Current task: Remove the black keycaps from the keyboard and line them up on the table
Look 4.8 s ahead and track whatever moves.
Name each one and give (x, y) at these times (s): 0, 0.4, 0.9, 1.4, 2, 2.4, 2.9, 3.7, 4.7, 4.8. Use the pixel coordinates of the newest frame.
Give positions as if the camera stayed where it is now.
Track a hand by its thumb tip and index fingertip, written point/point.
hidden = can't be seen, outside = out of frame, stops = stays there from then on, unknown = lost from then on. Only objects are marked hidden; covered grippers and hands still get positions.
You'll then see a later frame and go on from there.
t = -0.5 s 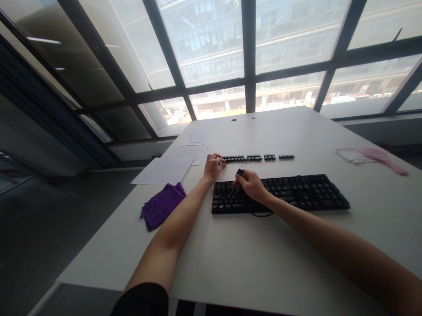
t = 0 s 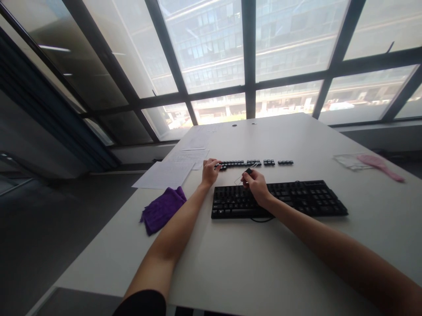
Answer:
black wire keycap puller: (249, 171) (239, 179) (235, 186) (239, 182) (241, 180) (240, 179) (240, 177) stops
black keycap: hidden hidden hidden hidden (236, 190) (235, 188) (234, 186) (237, 187) (226, 167) (226, 167)
left hand: (220, 166)/(222, 163) (230, 170)/(233, 169) (232, 190)/(237, 188) (239, 196)/(240, 194) (238, 192)/(240, 191) (237, 192)/(238, 186) (235, 189)/(235, 185) (236, 188)/(237, 185) (228, 168)/(229, 167) (228, 168)/(229, 167)
right hand: (243, 173)/(244, 177) (238, 182)/(239, 186) (235, 191)/(234, 194) (239, 187)/(240, 192) (239, 184)/(239, 190) (238, 182)/(238, 186) stops

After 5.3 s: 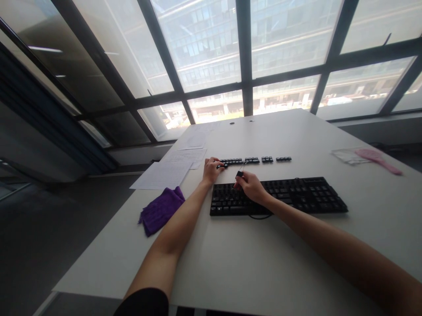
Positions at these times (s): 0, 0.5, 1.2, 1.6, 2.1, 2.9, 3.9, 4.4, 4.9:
black wire keycap puller: (240, 174) (240, 174) (240, 174) (240, 174) (245, 169) (243, 177) (242, 181) (243, 180) (248, 177)
left hand: (223, 168)/(224, 166) (224, 167)/(226, 165) (226, 167)/(227, 165) (226, 168)/(227, 165) (222, 169)/(227, 167) (235, 191)/(241, 188) (243, 194)/(241, 194) (243, 194)/(241, 193) (243, 193)/(244, 187)
right hand: (236, 177)/(237, 182) (236, 178)/(237, 182) (236, 178)/(237, 182) (235, 178)/(237, 182) (240, 172)/(240, 175) (242, 182)/(242, 186) (239, 186)/(239, 190) (239, 186)/(240, 190) (242, 180)/(243, 185)

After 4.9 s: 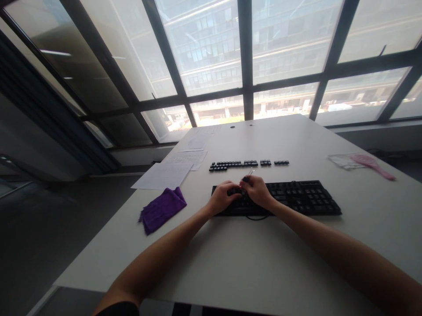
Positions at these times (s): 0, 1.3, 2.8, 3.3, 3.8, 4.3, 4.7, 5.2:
black keycap: (239, 189) (228, 181) (228, 167) stops
left hand: (241, 195)/(241, 189) (231, 182)/(232, 179) (228, 168)/(229, 166) (239, 191)/(244, 191) (243, 197)/(246, 195) (245, 195)/(245, 191) (241, 191)/(240, 186) (244, 192)/(246, 188)

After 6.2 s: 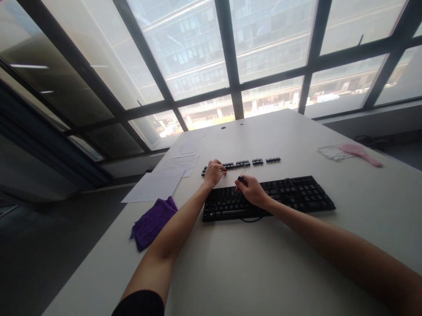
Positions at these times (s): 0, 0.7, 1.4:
left hand: (225, 172)/(226, 171) (223, 171)/(223, 168) (236, 192)/(240, 195)
right hand: (235, 181)/(238, 189) (238, 175)/(240, 182) (239, 189)/(242, 193)

